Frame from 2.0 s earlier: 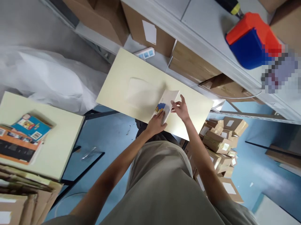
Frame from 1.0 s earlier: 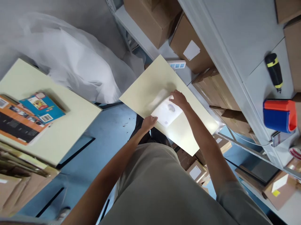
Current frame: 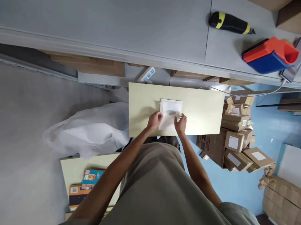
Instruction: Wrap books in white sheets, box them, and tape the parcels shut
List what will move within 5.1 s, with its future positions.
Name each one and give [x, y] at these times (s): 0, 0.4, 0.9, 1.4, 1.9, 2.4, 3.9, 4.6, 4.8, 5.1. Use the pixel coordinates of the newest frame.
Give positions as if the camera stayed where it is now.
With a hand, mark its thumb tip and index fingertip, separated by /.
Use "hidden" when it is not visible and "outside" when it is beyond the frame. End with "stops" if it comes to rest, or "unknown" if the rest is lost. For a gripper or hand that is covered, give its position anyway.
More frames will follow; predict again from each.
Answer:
white illustrated book: [170, 115] [170, 115] [165, 114] [146, 103] stops
translucent white wrapping sheet: [168, 117] [171, 118] [163, 114] [144, 104] stops
bunch of flattened cardboard boxes: outside outside outside outside outside outside [115, 220] outside outside outside
left hand: [162, 115]/[162, 116] [165, 115]/[166, 114] [155, 111]/[154, 108] [136, 105]/[133, 100] [139, 139]/[140, 138] [137, 210]/[142, 207] outside outside outside outside
right hand: [174, 117]/[177, 113] [178, 116]/[180, 115] [172, 117]/[175, 116] [155, 105]/[156, 104] [161, 131]/[160, 129] [158, 174]/[157, 169] [132, 212]/[132, 209] outside/[125, 222] outside outside

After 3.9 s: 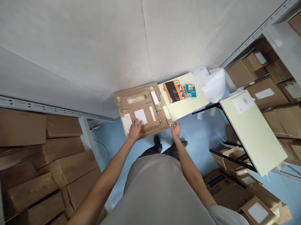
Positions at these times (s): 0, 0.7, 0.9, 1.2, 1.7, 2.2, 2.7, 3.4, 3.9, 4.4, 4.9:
brown cardboard box with white labels: [159, 109] [152, 110] [147, 109] [169, 104] [228, 125] [261, 145] [276, 133] [265, 131] [270, 132] [267, 133] [266, 137]
bunch of flattened cardboard boxes: [140, 117] [133, 108] [125, 98] [131, 98] [142, 105] [142, 105] [142, 105] [142, 105] [142, 105] [142, 105] hidden
left hand: [140, 133]/[142, 120] [135, 123]/[134, 111] [126, 117]/[121, 106] [133, 119]/[131, 105] [192, 109]/[190, 100] [269, 118]/[258, 111] [286, 110]/[275, 107] [281, 111]/[273, 112] [296, 120]/[288, 117] [298, 122]/[287, 120] [291, 124]/[286, 118]
right hand: [170, 124]/[170, 123] [166, 118]/[166, 120] [161, 117]/[161, 118] [192, 116]/[190, 114] [267, 149]/[258, 145] outside outside outside/[298, 143] outside outside outside

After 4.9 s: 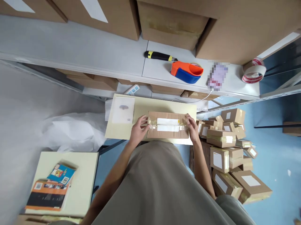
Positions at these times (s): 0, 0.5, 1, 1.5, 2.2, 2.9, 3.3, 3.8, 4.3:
brown cardboard box with white labels: [168, 126] [161, 121] stops
orange and blue tape dispenser: [187, 72] [187, 72] [187, 72] [187, 72] [187, 72] [186, 72] [181, 77] [157, 113] [146, 125]
left hand: [151, 124]/[148, 117] [144, 118]/[144, 112] [142, 115]/[141, 112] [147, 113]/[148, 110] [149, 117]/[149, 113] [160, 95]/[162, 92] [163, 96]/[165, 92] [148, 126]/[149, 124] [121, 119]/[129, 113]
right hand: [187, 121]/[185, 117] [177, 116]/[178, 110] [175, 118]/[177, 109] [174, 120]/[177, 113] [176, 122]/[178, 115] [185, 83]/[190, 73] [177, 85]/[183, 83] [148, 123]/[154, 118] [140, 132]/[148, 128]

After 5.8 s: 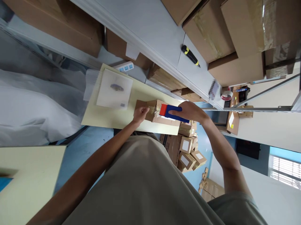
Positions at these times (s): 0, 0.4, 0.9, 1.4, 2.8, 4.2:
orange and blue tape dispenser: [173, 112] [171, 112] [175, 115] [171, 116] [194, 123] [184, 118]
left hand: [150, 107]/[148, 110] [150, 111]/[147, 107] [157, 116]/[159, 109] [156, 117]/[156, 109] [159, 110]/[156, 111] [155, 109]/[153, 111]
right hand: [168, 112]/[181, 118] [164, 111]/[177, 117] [168, 115]/[180, 117] [169, 117]/[176, 117] [196, 124]/[195, 126] [189, 118]/[183, 122]

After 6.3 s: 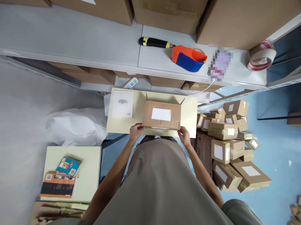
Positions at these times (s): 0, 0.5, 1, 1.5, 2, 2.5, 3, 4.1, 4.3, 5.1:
brown cardboard box with white labels: [162, 114] [161, 116] [158, 112] [158, 109] [156, 116] [161, 115] [164, 120] [158, 119] stops
left hand: [144, 127]/[145, 125] [149, 113]/[148, 109] [148, 122]/[144, 119] [163, 116]/[162, 111] [156, 126]/[155, 126] [148, 125]/[148, 123] [143, 125]/[144, 119] [149, 111]/[142, 106] [151, 111]/[143, 105] [160, 115]/[156, 115]
right hand: [178, 130]/[177, 128] [178, 116]/[178, 117] [175, 124]/[176, 121] [178, 116]/[174, 117] [179, 105]/[177, 98] [176, 102]/[177, 102] [170, 105]/[171, 105] [164, 115]/[162, 116] [164, 117]/[161, 120] [166, 118]/[164, 117]

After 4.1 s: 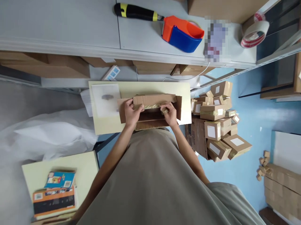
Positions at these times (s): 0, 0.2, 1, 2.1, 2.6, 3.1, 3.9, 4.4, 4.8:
white illustrated book: [107, 100] [107, 100] [107, 100] [107, 100] [104, 103] [98, 103] [105, 107] [135, 100] [164, 103]
translucent white wrapping sheet: [104, 101] [104, 101] [104, 101] hidden [104, 103] [97, 104] [105, 107] [132, 99] [162, 103]
brown cardboard box with white labels: [151, 111] [150, 112] [152, 112] [173, 110] stops
left hand: [143, 104]/[134, 99] [145, 104]/[135, 98] [156, 107]/[152, 107] unknown
right hand: [160, 106]/[159, 107] [161, 108]/[158, 111] [163, 109]/[161, 108] [90, 115]/[90, 106] unknown

